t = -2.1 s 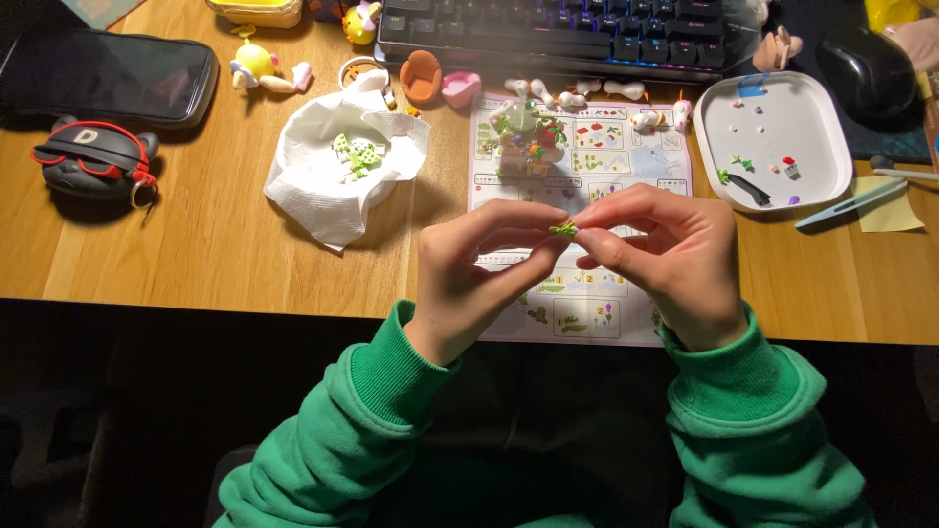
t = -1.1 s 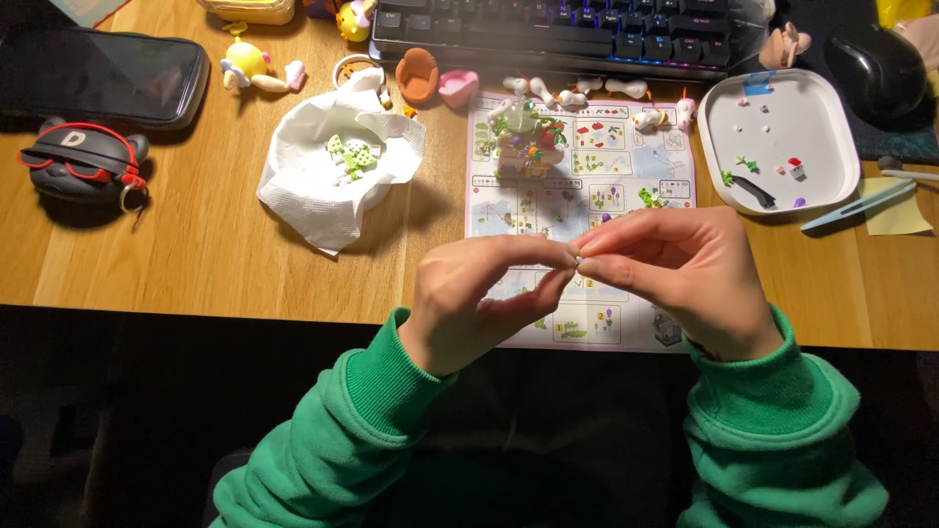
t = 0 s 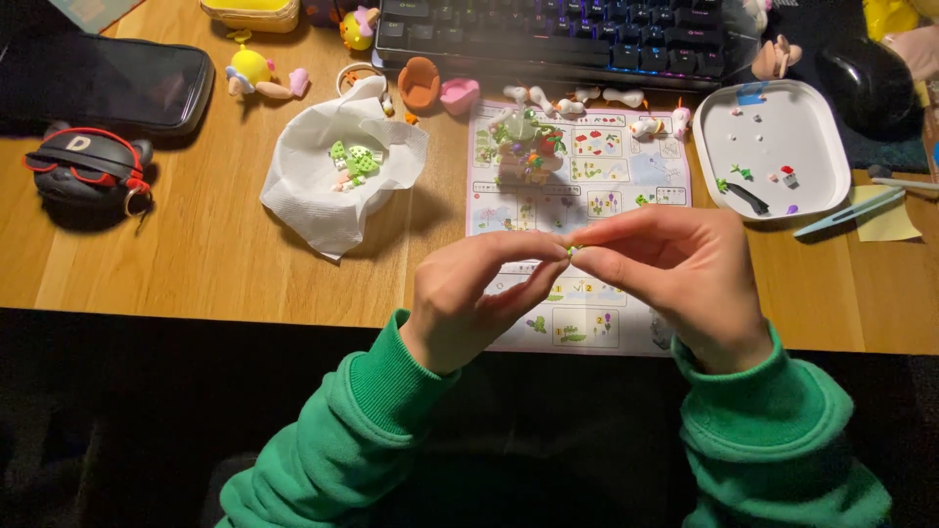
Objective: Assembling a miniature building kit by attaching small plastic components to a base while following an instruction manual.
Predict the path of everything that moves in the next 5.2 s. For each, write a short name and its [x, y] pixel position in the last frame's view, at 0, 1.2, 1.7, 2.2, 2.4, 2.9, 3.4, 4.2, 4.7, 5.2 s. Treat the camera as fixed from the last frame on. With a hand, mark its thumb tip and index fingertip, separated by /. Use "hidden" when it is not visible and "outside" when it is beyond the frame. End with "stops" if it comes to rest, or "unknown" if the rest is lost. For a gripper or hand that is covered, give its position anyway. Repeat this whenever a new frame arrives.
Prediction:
light green leaf sprig: [571, 251] [554, 235] [554, 239] [558, 249] [557, 247] [564, 250] [564, 248] [571, 235] [571, 228] [571, 221]
left hand: [565, 268]/[558, 252] [549, 248]/[536, 224] [548, 249]/[535, 228] [553, 266]/[541, 230] [555, 266]/[546, 228] [558, 268]/[557, 241] [553, 265]/[562, 238] [559, 261]/[561, 237] [561, 252]/[555, 232] [557, 233]/[552, 226]
right hand: [579, 263]/[580, 237] [566, 243]/[566, 233] [564, 244]/[562, 236] [570, 262]/[573, 241] [573, 261]/[575, 246] [573, 259]/[571, 247] [577, 255]/[578, 247] [579, 244]/[586, 242] [601, 234]/[606, 230] [598, 217]/[601, 215]

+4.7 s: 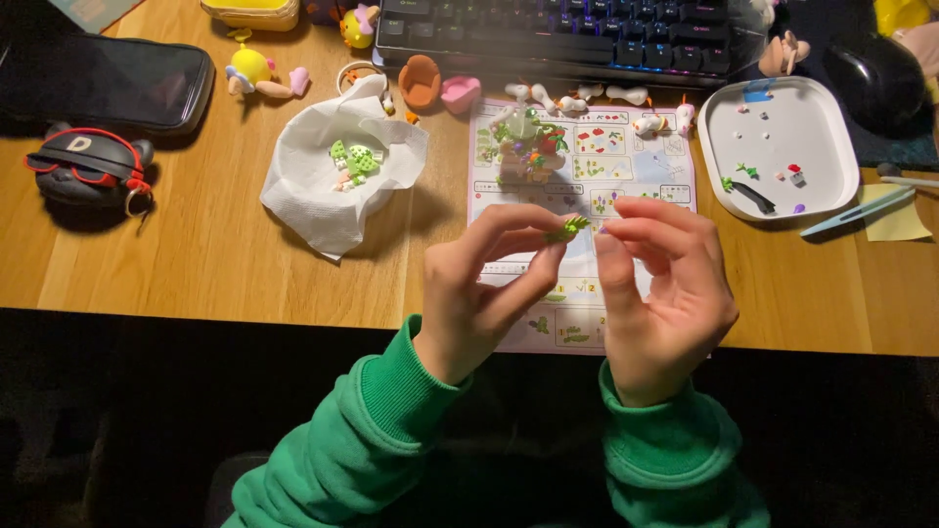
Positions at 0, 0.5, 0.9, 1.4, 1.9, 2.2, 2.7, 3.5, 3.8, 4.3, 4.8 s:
light green leaf sprig: [572, 227] [572, 219] [575, 213] [579, 208] [580, 213] [581, 212] [577, 211] [575, 224] [571, 229] [570, 238] [570, 228]
left hand: [562, 251]/[556, 231] [557, 232]/[553, 225] [562, 237]/[555, 218] [559, 252]/[567, 222] [562, 246]/[570, 226] [558, 247]/[570, 230] [557, 246]/[567, 227] [550, 252]/[562, 244] [546, 259]/[558, 249] [544, 262]/[557, 254] [549, 256]/[558, 245]
right hand: [602, 233]/[607, 229] [599, 216]/[602, 214] [583, 234]/[584, 230] [587, 234]/[588, 229] [591, 238]/[597, 228] [587, 240]/[595, 228] [579, 238]/[593, 226] [572, 257]/[601, 202] [570, 262]/[587, 213] [570, 265]/[585, 223] [571, 255]/[588, 206]

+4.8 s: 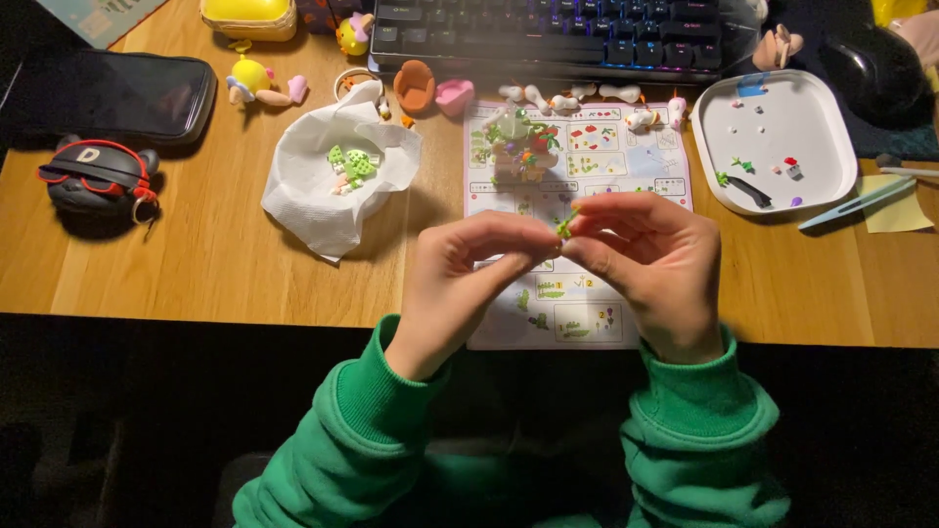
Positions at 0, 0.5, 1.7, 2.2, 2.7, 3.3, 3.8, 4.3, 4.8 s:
light green leaf sprig: [565, 226] [567, 224] [580, 226] [530, 204] [525, 198] [522, 202] [537, 236] stops
tiny dark green stem piece: hidden hidden hidden [626, 218] [626, 218] [626, 218] [628, 211] [602, 252] [555, 234]
left hand: [544, 254]/[553, 242] [545, 238]/[558, 219] [575, 253]/[564, 232] [532, 228]/[515, 214] [518, 219]/[508, 194] [512, 217]/[509, 195] [536, 248]/[533, 218] [594, 257]/[605, 238] [550, 240]/[546, 231]
right hand: [567, 252]/[583, 204] [600, 237]/[600, 188] [589, 235]/[584, 216] [676, 227]/[671, 209] [663, 222]/[654, 208] [637, 224]/[626, 209] [635, 216]/[632, 212] [609, 240]/[590, 256] [603, 221]/[604, 215]

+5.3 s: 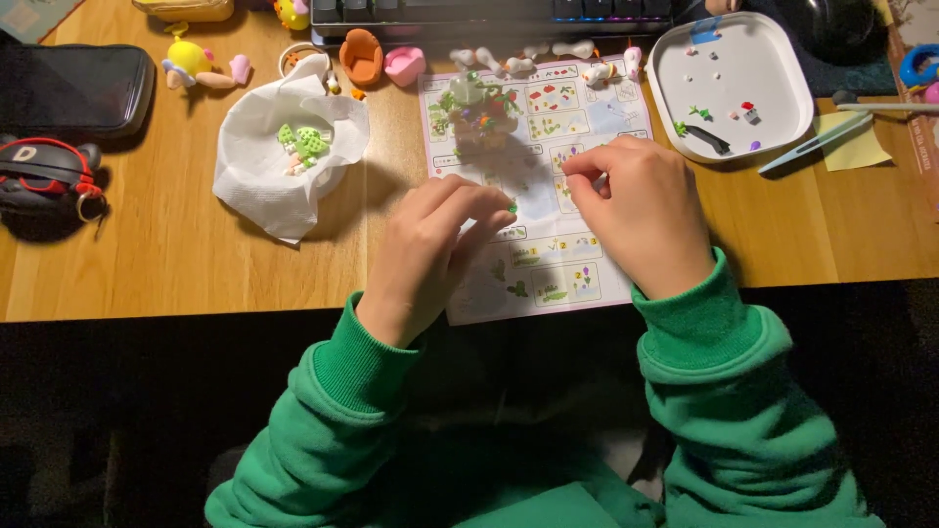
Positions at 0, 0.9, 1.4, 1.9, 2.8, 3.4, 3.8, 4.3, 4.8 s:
light green leaf sprig: [496, 202] [496, 202] [496, 202] [496, 202] [496, 202] [496, 202] [501, 210] [532, 210] [537, 214]
tiny dark green stem piece: [512, 210] [520, 209] [535, 209] [533, 208] [590, 188] [624, 176] [614, 189] [570, 215] [546, 217]
tiny purple flower bud: hidden hidden hidden [539, 208] [540, 211] [632, 176] [620, 188] [577, 213] [552, 219]
left hand: [506, 216]/[498, 210] [513, 210]/[517, 203] [527, 216]/[531, 204] [524, 213]/[533, 206] [523, 211]/[531, 209] [482, 215]/[473, 184] [470, 212]/[479, 207] [523, 228]/[510, 223] [534, 242]/[514, 246]
right hand: [575, 177]/[567, 173] [551, 195]/[534, 185] [550, 202]/[532, 196] [553, 206]/[543, 195] [547, 214]/[543, 204] [640, 174]/[636, 174] [626, 184]/[627, 183] [583, 217]/[580, 210] [560, 227]/[560, 214]

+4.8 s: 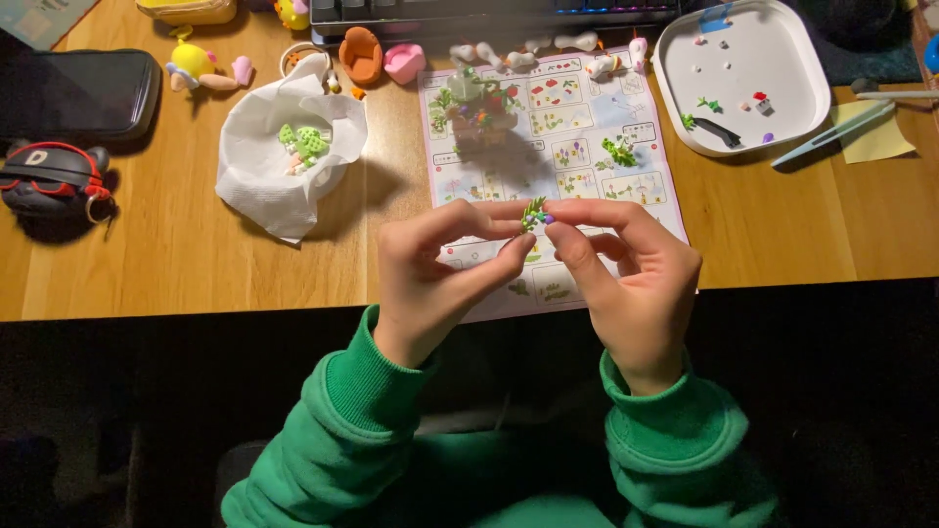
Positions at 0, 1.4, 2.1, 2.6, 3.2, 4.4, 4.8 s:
light green leaf sprig: [533, 214] [528, 217] [545, 214] [532, 209] [534, 220] [524, 258] [527, 262]
tiny dark green stem piece: [541, 217] [532, 220] [540, 216] [546, 213] [543, 221] [534, 250] [537, 259]
tiny purple flower bud: [549, 219] [540, 225] [549, 221] [555, 218] [552, 223] [542, 248] [544, 257]
left hand: [530, 243]/[508, 247] [524, 257]/[508, 250] [531, 263]/[515, 259] [521, 241]/[521, 195] [525, 243]/[528, 206] [514, 261]/[523, 267] [517, 267]/[528, 269]
right hand: [557, 227]/[557, 214] [547, 231]/[549, 217] [547, 230]/[551, 225] [554, 221]/[560, 210] [557, 232]/[556, 209] [545, 261]/[539, 245] [545, 267]/[544, 250]

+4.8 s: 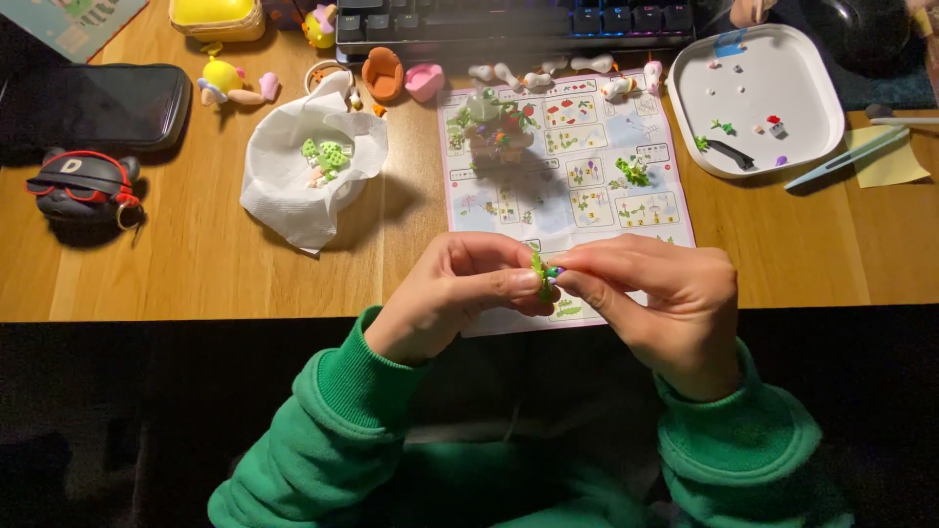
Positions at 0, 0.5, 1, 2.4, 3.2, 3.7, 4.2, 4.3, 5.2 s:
light green leaf sprig: [541, 276] [542, 218] [544, 236] [554, 220] [650, 208] [663, 206] [666, 198] [664, 200] [629, 181]
tiny dark green stem piece: [552, 273] [545, 224] hidden hidden hidden hidden hidden hidden hidden
tiny purple flower bud: [559, 271] [553, 224] [543, 228] [554, 210] [658, 198] [671, 198] [677, 191] [677, 193] hidden
left hand: [533, 280]/[543, 282] [533, 241]/[550, 200] [520, 241]/[556, 212] [534, 222]/[523, 214] [451, 188]/[447, 182] [446, 190]/[446, 189] [436, 200]/[441, 194] [435, 200]/[440, 196] [491, 173]/[462, 102]
right hand: [560, 281]/[559, 264] [556, 241]/[563, 225] [557, 246]/[546, 213] [557, 236]/[559, 206] [651, 223]/[667, 200] [662, 221]/[681, 202] [666, 214]/[686, 200] [664, 214]/[684, 201] [640, 186]/[638, 192]

